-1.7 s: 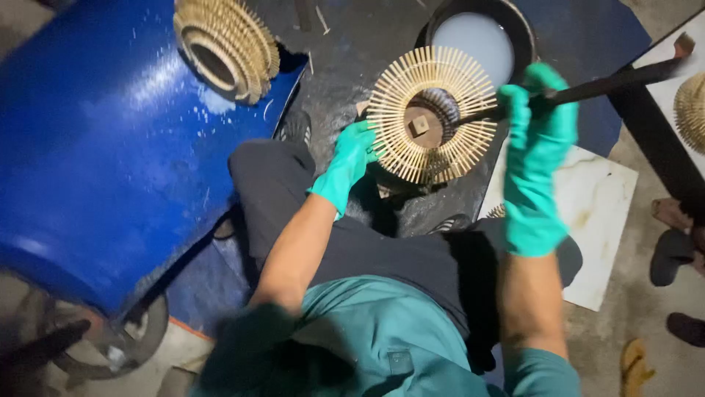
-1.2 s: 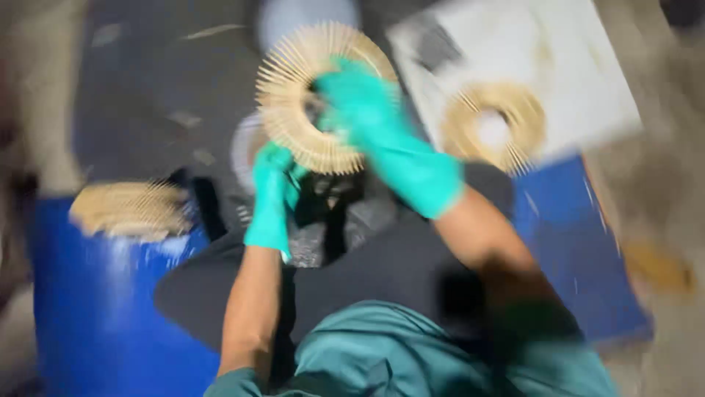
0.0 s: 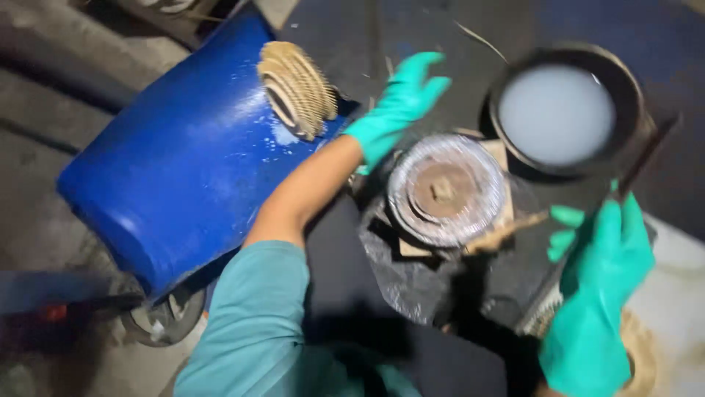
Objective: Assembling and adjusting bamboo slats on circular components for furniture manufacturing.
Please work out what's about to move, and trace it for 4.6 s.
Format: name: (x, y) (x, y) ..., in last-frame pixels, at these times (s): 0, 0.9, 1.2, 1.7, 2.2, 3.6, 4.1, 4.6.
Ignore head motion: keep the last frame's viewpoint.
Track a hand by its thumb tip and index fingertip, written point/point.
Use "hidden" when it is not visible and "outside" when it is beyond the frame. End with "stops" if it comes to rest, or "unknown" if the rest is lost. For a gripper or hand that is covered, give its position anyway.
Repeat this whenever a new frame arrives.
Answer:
bamboo slat ring: (281, 101) (239, 98) (215, 116) (219, 143) (421, 240) (444, 170) (449, 168) (466, 180)
long flat metal bar: (617, 196) (513, 190) (512, 199) (512, 226) (506, 256) (515, 195) (511, 193) (502, 192)
left hand: (446, 81)/(436, 54) (271, 110)/(242, 103) (222, 133)/(205, 124) (190, 175)/(191, 165) (321, 195)/(327, 174) (380, 172)/(378, 152) (398, 170)/(400, 143) (471, 257)/(469, 180)
right hand: (609, 206)/(616, 182) (509, 186)/(516, 173) (509, 200)/(515, 185) (505, 207)/(503, 200) (523, 234)/(503, 227) (489, 189)/(501, 187) (485, 186)/(499, 188) (479, 183)/(483, 180)

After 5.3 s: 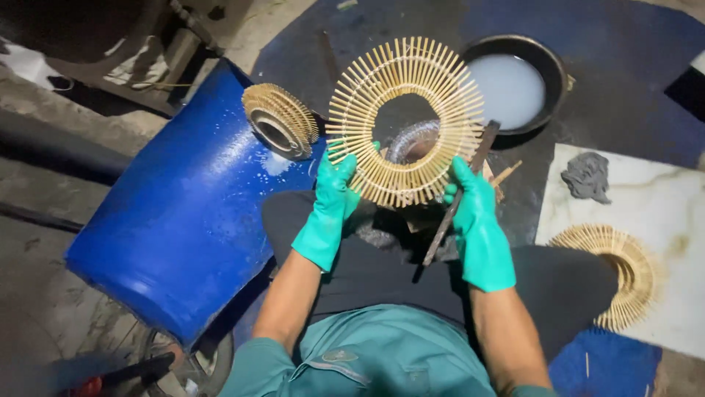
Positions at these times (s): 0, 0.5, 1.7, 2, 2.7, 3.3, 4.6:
bamboo slat ring: (405, 124) (421, 126) (430, 123) (425, 120) (422, 126) (434, 125) (419, 129)
long flat metal bar: (457, 201) (553, 163) (455, 234) (452, 241) (455, 226) (452, 231) (451, 247)
left hand: (354, 158)/(350, 134) (367, 152)/(362, 134) (381, 153)/(375, 135) (370, 149)/(365, 136) (376, 155)/(364, 140) (379, 156)/(371, 138) (368, 152)/(364, 138)
right hand: (458, 162)/(455, 164) (552, 147)/(563, 129) (440, 201)/(428, 184) (439, 196)/(429, 187) (437, 197)/(427, 182) (435, 203)/(423, 187) (427, 212)/(416, 199)

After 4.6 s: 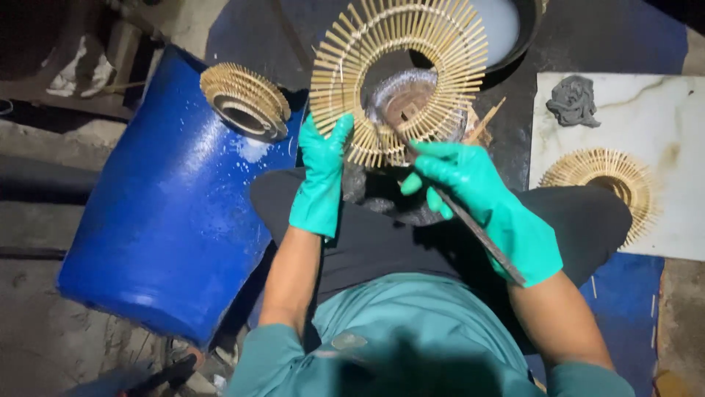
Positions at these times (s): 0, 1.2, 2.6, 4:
bamboo slat ring: (399, 79) (392, 72) (404, 127) (397, 144)
long flat metal bar: (449, 198) (449, 177) hidden hidden
left hand: (348, 115)/(341, 101) (348, 128)/(333, 109) (386, 168)/(395, 153) (394, 125)/(395, 123)
right hand: (419, 166)/(405, 155) (431, 144)/(410, 139) (466, 145)/(462, 144) (398, 117)/(413, 119)

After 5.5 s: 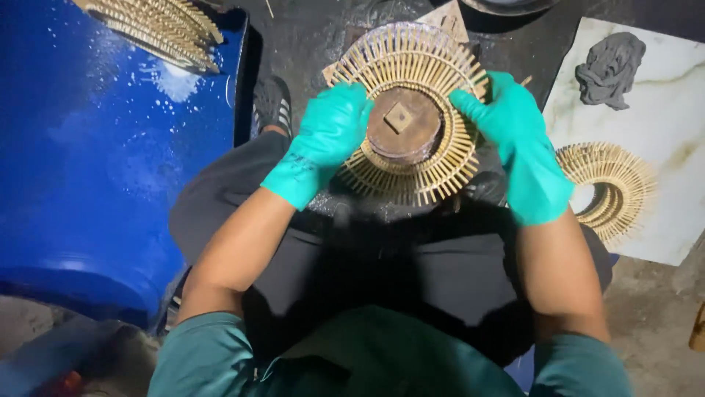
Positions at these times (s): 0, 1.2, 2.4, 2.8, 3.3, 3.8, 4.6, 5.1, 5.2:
bamboo slat ring: (405, 117) (394, 129) (398, 124) (391, 110) (391, 110) (391, 106) (390, 111) (383, 115) (378, 107)
left hand: (370, 105)/(359, 105) (363, 76)/(365, 76) (348, 82)/(343, 69) (326, 109)/(315, 85) (327, 115)/(310, 92) (326, 111)/(312, 87) (397, 146)/(405, 86) (382, 143)/(409, 102) (382, 140)/(381, 87)
right hand: (457, 99)/(472, 85) (472, 72)/(482, 98) (481, 94)/(504, 95) (447, 106)/(460, 115) (448, 97)/(467, 107) (447, 94)/(466, 104) (438, 104)/(456, 103) (461, 103)/(456, 130) (469, 106)/(473, 118)

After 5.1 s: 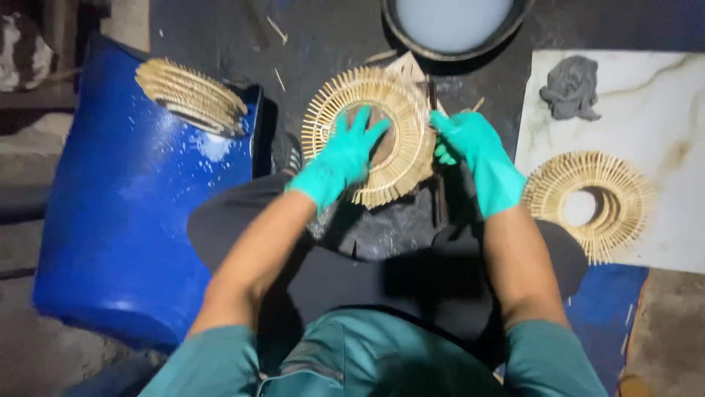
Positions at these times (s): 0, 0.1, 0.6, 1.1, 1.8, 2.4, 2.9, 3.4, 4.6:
bamboo slat ring: (368, 136) (364, 130) (364, 128) (364, 117) (362, 119) (365, 112) stops
long flat metal bar: (436, 154) (436, 154) (434, 144) (443, 161) (410, 222) (438, 217) (436, 217) (429, 209) (430, 209)
left hand: (372, 160)/(387, 121) (373, 158)/(363, 113) (367, 156)/(364, 107) (374, 147)/(366, 93) (375, 145)/(364, 92) (372, 143)/(365, 89) (376, 143)/(379, 97) (371, 142)/(373, 89) (385, 137)/(371, 86)
right hand: (432, 114)/(438, 140) (447, 118)/(457, 129) (427, 146)/(446, 141) (465, 138)/(478, 107) (424, 184)/(416, 170) (449, 188)/(445, 174) (439, 188)/(441, 173) (437, 186)/(434, 169) (444, 189)/(442, 172)

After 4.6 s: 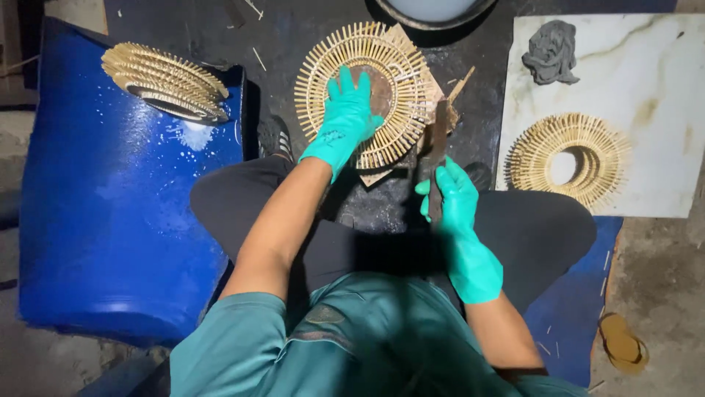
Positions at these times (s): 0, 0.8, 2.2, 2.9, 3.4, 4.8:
bamboo slat ring: (361, 96) (365, 98) (367, 97) (372, 107) (364, 102) (362, 108)
long flat metal bar: (437, 179) (441, 177) (444, 191) (430, 183) (432, 186) (440, 194)
left hand: (379, 125)/(364, 74) (385, 124)/(361, 70) (376, 127)/(374, 79) (379, 134)/(366, 86) (378, 132)/(361, 87) (374, 134)/(376, 95)

